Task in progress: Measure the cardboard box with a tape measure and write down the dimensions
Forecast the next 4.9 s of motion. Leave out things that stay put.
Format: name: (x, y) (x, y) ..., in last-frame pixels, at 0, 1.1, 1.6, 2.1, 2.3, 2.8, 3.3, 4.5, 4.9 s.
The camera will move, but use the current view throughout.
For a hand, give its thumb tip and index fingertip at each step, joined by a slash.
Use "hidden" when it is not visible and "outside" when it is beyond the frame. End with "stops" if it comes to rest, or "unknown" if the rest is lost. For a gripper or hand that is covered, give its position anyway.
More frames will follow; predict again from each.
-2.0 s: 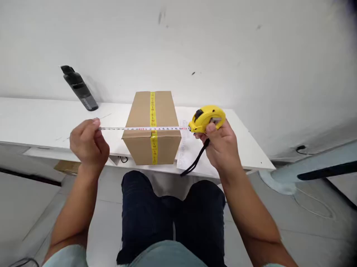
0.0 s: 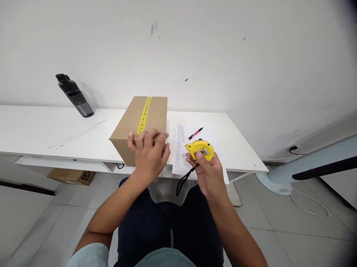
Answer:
cardboard box with yellow tape: (141, 130) (133, 136) stops
yellow tape measure: (200, 150) (167, 166) (167, 141) (181, 111) (180, 111) (181, 112) (185, 115) (169, 161) (181, 185)
left hand: (167, 143)/(167, 136) (151, 177)/(162, 177) (97, 158)/(98, 153) (91, 145)/(94, 138) (89, 149)/(97, 138) (92, 153)/(96, 135) (96, 148)/(97, 140) (119, 167)/(112, 157) (102, 158)/(93, 150)
right hand: (197, 151)/(200, 149) (163, 178)/(164, 163) (163, 147)/(169, 138) (182, 114)/(182, 112) (182, 115)/(182, 112) (181, 114)/(181, 109) (185, 119)/(186, 113) (169, 161)/(173, 146) (185, 187)/(176, 148)

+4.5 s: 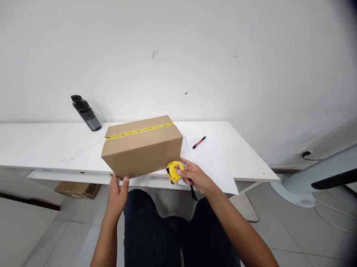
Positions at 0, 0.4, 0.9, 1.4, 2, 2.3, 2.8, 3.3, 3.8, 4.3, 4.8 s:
cardboard box with yellow tape: (142, 147) (142, 145) (149, 148) stops
yellow tape measure: (175, 171) (189, 196) (188, 187) (191, 188) (167, 175) (163, 184) (190, 143) (184, 144) (188, 145) (186, 143) (199, 198)
left hand: (127, 178)/(120, 169) (112, 170)/(103, 163) (124, 154)/(112, 145) (121, 156)/(127, 153) (154, 192)/(153, 186) (142, 194)/(150, 185) (111, 159)/(113, 153) (122, 168)/(123, 157) (123, 168)/(123, 158) (122, 157)/(122, 153) (172, 203)/(174, 203)
right hand: (175, 172)/(179, 156) (193, 197)/(181, 158) (193, 190)/(187, 149) (198, 189)/(176, 155) (164, 185)/(166, 162) (158, 199)/(164, 177) (190, 147)/(197, 133) (185, 150)/(187, 133) (191, 151)/(193, 135) (188, 150)/(190, 134) (201, 206)/(203, 184)

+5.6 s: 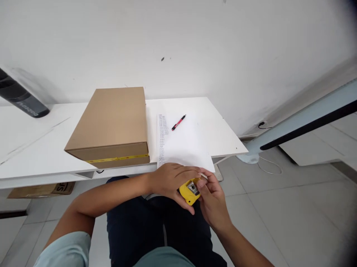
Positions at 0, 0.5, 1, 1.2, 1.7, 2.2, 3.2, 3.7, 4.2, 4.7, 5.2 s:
yellow tape measure: (191, 191) (172, 121) (159, 117) (157, 117) (155, 117) (158, 118) stops
red and black pen: (178, 122) (178, 122) (177, 123) (187, 111) (184, 134) (183, 138) (184, 137) (184, 138) stops
left hand: (192, 214)/(205, 179) (185, 132)/(171, 116) (169, 119)/(157, 115) (167, 118)/(155, 114) (166, 120)/(151, 113) (168, 122)/(154, 113) stops
right hand: (198, 179)/(195, 171) (195, 128)/(189, 123) (178, 123)/(176, 123) (190, 110)/(191, 107) (169, 127)/(167, 137) (161, 136)/(170, 143) (163, 135)/(171, 143) (164, 136)/(172, 143) (165, 136)/(173, 143) (165, 136)/(173, 143) (166, 135)/(175, 140)

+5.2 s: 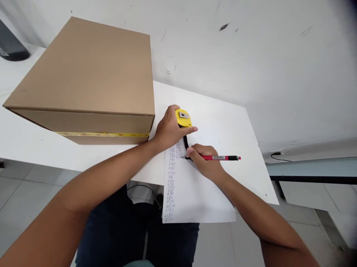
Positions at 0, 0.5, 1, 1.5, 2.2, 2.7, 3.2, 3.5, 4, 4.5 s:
cardboard box with yellow tape: (91, 83) (91, 83) (91, 83) (91, 83) (91, 83) (118, 100) (91, 127) (96, 119) (102, 128) (133, 145)
yellow tape measure: (183, 118) (183, 117) (181, 119) (195, 133) outside outside (225, 261) outside outside (191, 243)
red and black pen: (213, 157) (214, 155) (211, 132) (204, 119) (203, 131) stops
left hand: (196, 129)/(180, 110) (196, 129)/(180, 110) (196, 130)/(180, 108) (200, 151)/(198, 120) unknown
right hand: (188, 148)/(198, 160) (187, 147)/(195, 160) (214, 126)/(211, 116) (220, 119)/(218, 103) (234, 261)/(206, 220) outside/(239, 228) (245, 257)/(224, 224) outside/(191, 224) (116, 254)/(110, 232) (218, 254)/(201, 199)

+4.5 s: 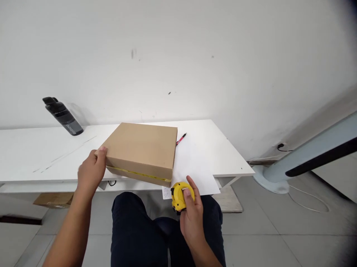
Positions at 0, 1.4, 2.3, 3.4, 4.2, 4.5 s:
cardboard box with yellow tape: (141, 152) (147, 155) (147, 155) (147, 155) (131, 160) (132, 161)
yellow tape measure: (182, 197) (206, 159) (210, 160) (211, 185) (170, 203) (186, 159)
left hand: (104, 147)/(105, 157) (103, 167)/(104, 157) (107, 171)/(103, 161) (190, 210)/(185, 194) (79, 181)/(69, 175) (128, 199)/(118, 182)
right hand: (186, 185)/(187, 177) (204, 160)/(213, 148) (207, 164)/(215, 150) (209, 185)/(213, 170) (174, 207)/(171, 166) (189, 152)/(174, 143)

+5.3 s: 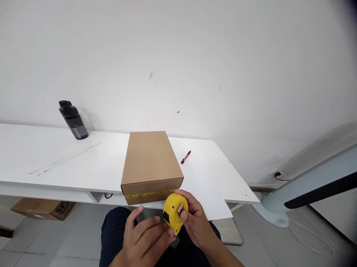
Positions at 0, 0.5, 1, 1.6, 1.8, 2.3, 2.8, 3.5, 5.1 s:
cardboard box with yellow tape: (151, 167) (151, 167) (151, 167) (151, 167) (151, 167) (151, 167) (151, 167) (151, 167) (142, 162)
yellow tape measure: (175, 212) (173, 215) (208, 165) (194, 160) (193, 160) (193, 161) (181, 207) (171, 198) (176, 182)
left hand: (167, 230)/(173, 233) (156, 224)/(160, 228) (106, 176)/(109, 175) (112, 180)/(123, 172) (111, 182)/(123, 172) (119, 184)/(123, 172) (159, 218)/(161, 218) (104, 136)/(117, 136) (107, 130)/(106, 134)
right hand: (180, 217)/(174, 194) (174, 221)/(176, 198) (213, 166)/(214, 158) (198, 163)/(197, 153) (197, 164)/(196, 154) (196, 163)/(196, 154) (184, 216)/(187, 198) (178, 194)/(178, 185) (185, 176)/(175, 179)

